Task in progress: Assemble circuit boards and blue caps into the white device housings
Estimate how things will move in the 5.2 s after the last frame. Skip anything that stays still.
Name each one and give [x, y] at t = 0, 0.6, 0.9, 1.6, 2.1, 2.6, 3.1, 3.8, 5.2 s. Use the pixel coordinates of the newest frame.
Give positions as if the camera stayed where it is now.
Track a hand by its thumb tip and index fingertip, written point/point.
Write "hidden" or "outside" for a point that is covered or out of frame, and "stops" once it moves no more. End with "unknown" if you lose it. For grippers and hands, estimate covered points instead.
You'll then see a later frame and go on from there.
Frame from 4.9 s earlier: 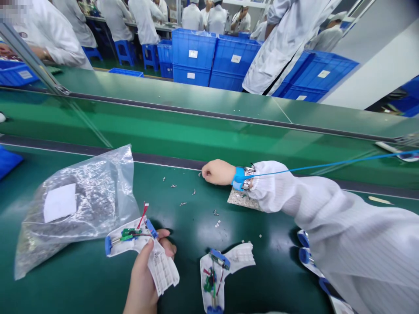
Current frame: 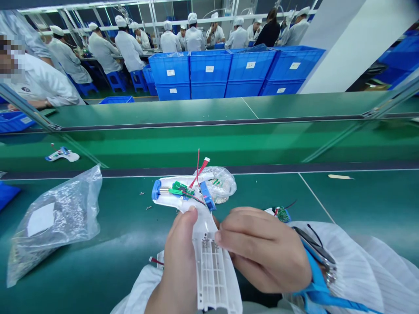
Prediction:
white device housing with circuit board and blue caps: [196, 214] [208, 208] [229, 215] [228, 201] [229, 209] [224, 233] [220, 226] [214, 223] [227, 242]
left hand: [196, 204]/[206, 211] [211, 204]/[214, 227] [233, 214]/[222, 230] [214, 226]/[225, 235] [206, 210]/[205, 201] [212, 224]/[202, 218] [199, 216]/[197, 212] [193, 202]/[199, 205] [203, 227]/[205, 208]
right hand: [233, 243]/[214, 244] [228, 172]/[213, 174] [223, 176]/[190, 179] [234, 180]/[217, 156] [215, 175]/[206, 166] [205, 221]/[216, 229] [220, 181]/[220, 188] [217, 228]/[207, 233] [223, 219]/[236, 239]

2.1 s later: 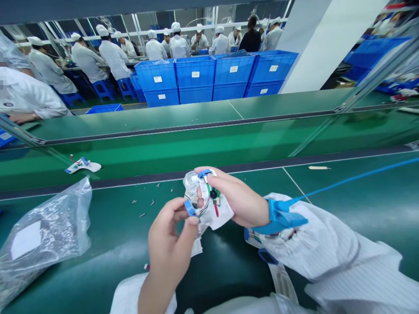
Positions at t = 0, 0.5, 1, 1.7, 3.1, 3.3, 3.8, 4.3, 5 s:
white device housing with circuit board and blue caps: [211, 208] [210, 231] [207, 225] [202, 223] [214, 239] [213, 240] [204, 239] [205, 234] [201, 219]
left hand: [195, 211]/[194, 203] [201, 223]/[192, 219] [188, 217]/[187, 214] [182, 205]/[189, 207] [191, 228]/[193, 210] [192, 230]/[194, 211] [209, 241]/[198, 212] [207, 237]/[192, 213] [202, 227]/[191, 201]
right hand: [202, 177]/[194, 169] [194, 222]/[204, 228] [207, 183]/[208, 189] [206, 228]/[197, 233] [209, 218]/[222, 235] [210, 220]/[225, 236] [209, 229]/[228, 245] [211, 222]/[216, 240] [207, 209]/[204, 222]

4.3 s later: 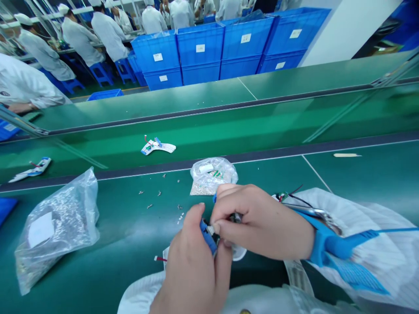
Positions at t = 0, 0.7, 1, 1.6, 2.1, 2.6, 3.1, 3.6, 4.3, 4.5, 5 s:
white device housing with circuit board and blue caps: [217, 234] [212, 216] [241, 125] [317, 122] stops
white device housing with circuit board and blue caps: [158, 147] [158, 147] [158, 147] [157, 134] hidden [155, 227] [178, 225] [187, 217] [194, 229] [195, 227] [202, 232]
left hand: [218, 234]/[201, 207] [212, 222]/[199, 194] [205, 217]/[193, 190] [194, 210]/[196, 203] [183, 222]/[184, 222] [171, 207]/[172, 193] [199, 229]/[181, 218] [204, 230]/[187, 217] [187, 227]/[184, 209] [189, 225]/[183, 206] [204, 244]/[186, 214]
right hand: [224, 221]/[231, 242] [217, 204]/[214, 218] [246, 112]/[245, 113] [180, 145]/[182, 142] [202, 193]/[193, 190] [208, 200]/[201, 196] [186, 220]/[193, 226] [194, 229]/[203, 231] [193, 215]/[190, 228] [198, 203]/[201, 213] [197, 221]/[206, 235]

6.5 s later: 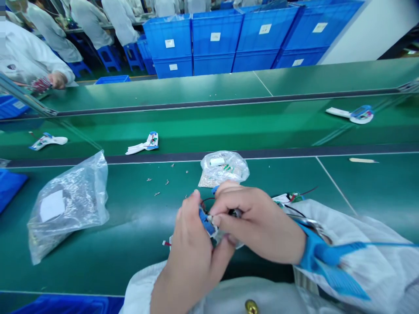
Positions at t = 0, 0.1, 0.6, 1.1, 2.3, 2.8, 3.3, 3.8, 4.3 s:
white device housing with circuit board and blue caps: [219, 223] [227, 233] [193, 239] [148, 243] [155, 214] [165, 207] [168, 202] [167, 192] [154, 197]
small metal battery spring contact: hidden hidden hidden [188, 172] [197, 227] [206, 219] [209, 207] hidden hidden
left hand: [219, 231]/[195, 193] [224, 238]/[192, 197] [205, 280]/[203, 280] [163, 262]/[164, 272] [197, 222]/[185, 215] [205, 221]/[195, 213] [206, 216]/[190, 205] [196, 202]/[185, 196] [182, 203]/[171, 200]
right hand: [219, 217]/[226, 234] [218, 208]/[225, 220] [213, 193]/[216, 203] [189, 175]/[190, 172] [202, 222]/[195, 231] [209, 213]/[197, 217] [208, 206]/[205, 206] [206, 195]/[201, 195] [243, 209]/[233, 212]

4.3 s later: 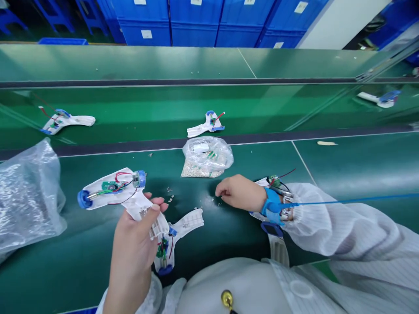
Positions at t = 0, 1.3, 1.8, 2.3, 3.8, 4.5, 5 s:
white device housing with circuit board and blue caps: [124, 195] [143, 196] hidden hidden [177, 177] [183, 177] [180, 175]
white device housing with circuit board and blue caps: [207, 125] [207, 125] [207, 125] [247, 116] [256, 151] stops
left hand: [160, 199]/[147, 196] [170, 204]/[161, 198] unknown
right hand: [225, 195]/[216, 198] [219, 218]/[212, 217] [258, 152]/[243, 155] [232, 128]/[233, 123] [222, 193]/[209, 166] [219, 201]/[195, 181] [221, 206]/[201, 175]

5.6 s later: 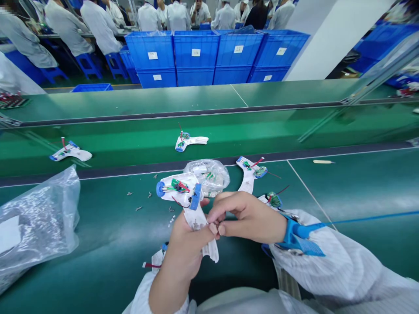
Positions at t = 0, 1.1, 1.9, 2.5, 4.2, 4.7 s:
white device housing with circuit board and blue caps: [186, 195] [186, 194] [191, 195] [190, 195] [228, 176] [110, 290]
small metal battery spring contact: [217, 227] [215, 219] [211, 225] [207, 221] hidden hidden
left hand: [221, 222]/[207, 202] [217, 216]/[205, 200] [218, 233]/[206, 203] [215, 234]/[209, 208] [215, 245]/[209, 218] [140, 262]/[144, 260]
right hand: [214, 231]/[208, 228] [216, 215]/[217, 223] [216, 218]/[213, 226] [209, 220]/[213, 224] [238, 183]/[239, 179] [179, 246]/[178, 245]

